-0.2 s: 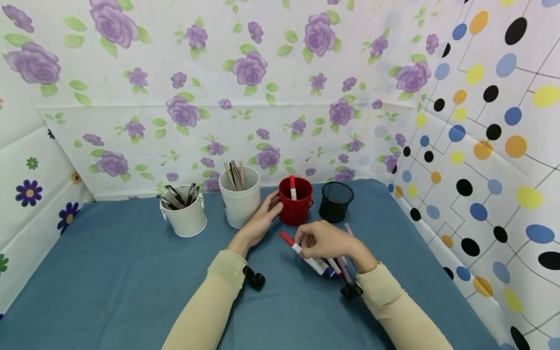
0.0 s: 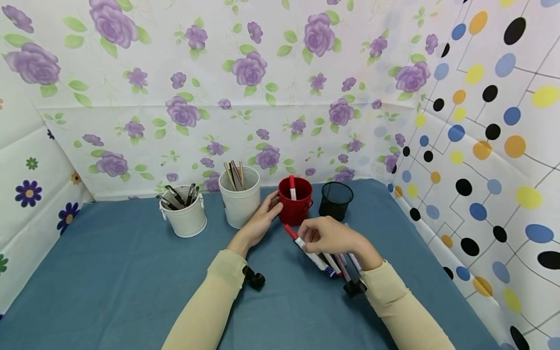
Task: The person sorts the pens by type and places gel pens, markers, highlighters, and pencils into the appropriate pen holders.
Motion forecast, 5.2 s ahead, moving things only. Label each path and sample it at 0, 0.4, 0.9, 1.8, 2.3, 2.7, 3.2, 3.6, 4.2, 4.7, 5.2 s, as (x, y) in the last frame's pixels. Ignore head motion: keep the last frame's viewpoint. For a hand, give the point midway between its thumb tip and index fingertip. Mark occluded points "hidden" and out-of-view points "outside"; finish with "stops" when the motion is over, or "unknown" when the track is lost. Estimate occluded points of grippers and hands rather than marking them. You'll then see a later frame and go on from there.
white marker with red cap: (304, 248) (311, 235) (319, 212) (319, 182) (313, 174) (309, 168) (302, 170) (299, 178) (299, 180) (289, 195) hidden
right hand: (298, 242) (304, 230) (314, 209) (315, 181) (309, 173) (305, 167) (298, 168) (295, 174) (295, 178) (296, 177) (302, 191)

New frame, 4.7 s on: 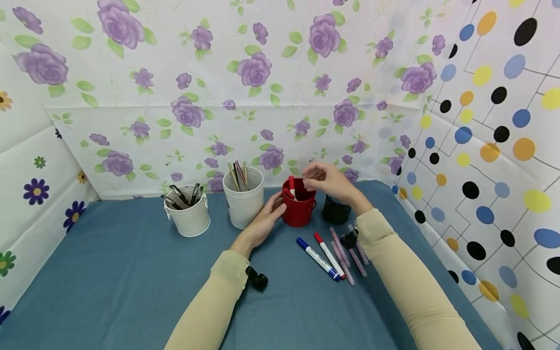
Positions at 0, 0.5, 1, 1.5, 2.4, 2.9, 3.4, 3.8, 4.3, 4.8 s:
white marker with blue cap: (318, 259) (318, 259) (318, 259) (318, 259) (319, 262) (317, 265) (317, 263) (318, 261) (313, 250) (314, 236)
right hand: (300, 178) (306, 192) (302, 216) (297, 235) (296, 248) (296, 249) (297, 248) (299, 248) (300, 240) (304, 226)

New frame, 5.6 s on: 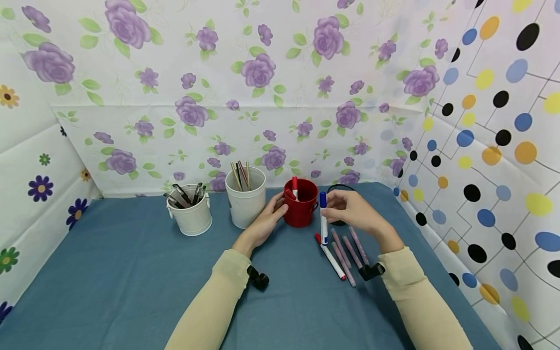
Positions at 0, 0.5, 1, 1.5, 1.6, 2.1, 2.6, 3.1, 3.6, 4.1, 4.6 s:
white marker with blue cap: (324, 218) (326, 193) (325, 171) (317, 160) (316, 159) (311, 165) (309, 174) (298, 196) stops
right hand: (317, 207) (322, 182) (321, 161) (314, 151) (313, 151) (308, 158) (305, 169) (304, 176) (310, 181) (313, 202) (314, 226)

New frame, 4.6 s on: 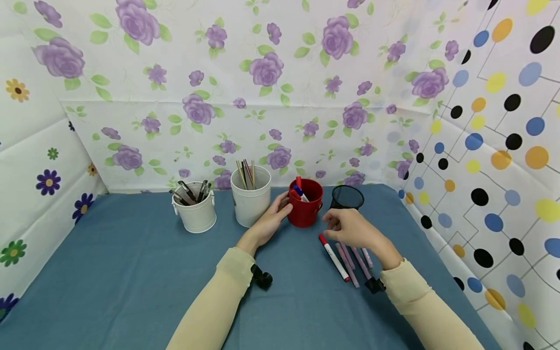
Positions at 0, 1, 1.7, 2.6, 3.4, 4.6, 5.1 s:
white marker with red cap: (334, 258) (335, 261) (328, 260) (323, 241) (325, 185) (314, 167) (309, 175)
right hand: (319, 227) (317, 243) (315, 250) (313, 234) (319, 182) (309, 164) (304, 172)

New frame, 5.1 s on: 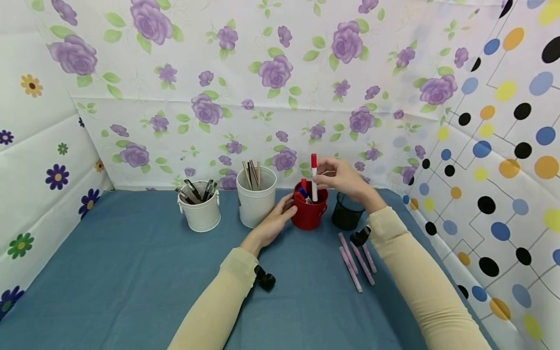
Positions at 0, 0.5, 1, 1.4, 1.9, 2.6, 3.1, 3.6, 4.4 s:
white marker with red cap: (314, 178) (312, 186) (312, 187) (305, 198) hidden hidden hidden hidden hidden
right hand: (310, 174) (307, 183) (307, 186) (309, 183) (327, 191) (344, 205) (360, 214) (364, 226) (367, 234)

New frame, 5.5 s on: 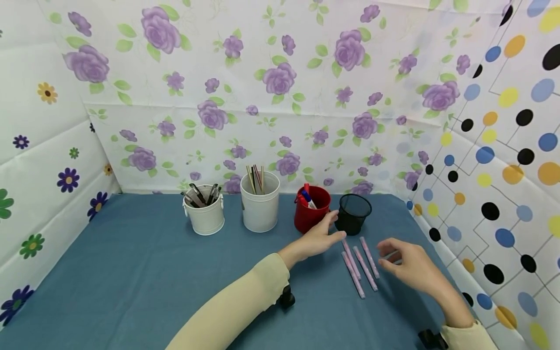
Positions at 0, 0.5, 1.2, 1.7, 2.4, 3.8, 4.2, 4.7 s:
pink highlighter pen: (353, 274) (353, 274) (353, 274) (353, 274) (353, 273) (379, 236) (384, 218) (384, 203)
left hand: (337, 219) (340, 212) stops
right hand: (371, 253) (369, 259) (366, 263) (359, 269) (349, 276) (372, 244) (374, 225) (375, 208)

